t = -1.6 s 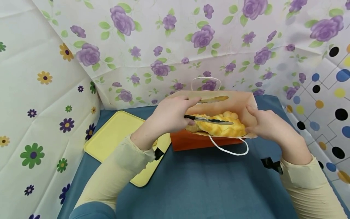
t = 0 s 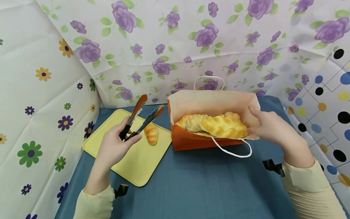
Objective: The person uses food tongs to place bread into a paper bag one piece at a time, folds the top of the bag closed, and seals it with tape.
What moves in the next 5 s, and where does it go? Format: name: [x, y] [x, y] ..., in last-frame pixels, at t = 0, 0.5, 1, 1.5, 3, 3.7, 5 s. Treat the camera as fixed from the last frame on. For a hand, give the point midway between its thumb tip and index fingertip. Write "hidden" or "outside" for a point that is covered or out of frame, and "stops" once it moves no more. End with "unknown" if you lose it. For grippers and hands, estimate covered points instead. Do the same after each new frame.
metal food tongs with black grips: [135, 123] [138, 139] [141, 145] [143, 145] [144, 145] [139, 138] [157, 119]
small orange-striped bread roll: [151, 134] [151, 134] [151, 134] [151, 134] [151, 131] [147, 120] [187, 94]
left hand: [136, 124] [134, 140] [139, 147] [141, 147] [143, 147] [139, 139] [155, 120]

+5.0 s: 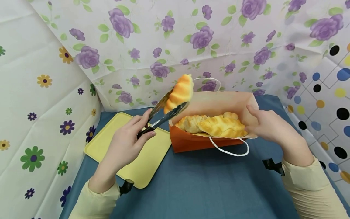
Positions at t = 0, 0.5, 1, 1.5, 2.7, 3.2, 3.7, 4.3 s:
metal food tongs with black grips: [155, 120] [176, 111] [186, 106] [187, 103] [138, 114] [102, 141] [84, 169] hidden
small orange-striped bread roll: [180, 94] [206, 101] [210, 107] [207, 111] stops
left hand: [153, 121] [173, 113] [185, 107] [185, 104] [136, 113] [101, 140] [84, 170] unknown

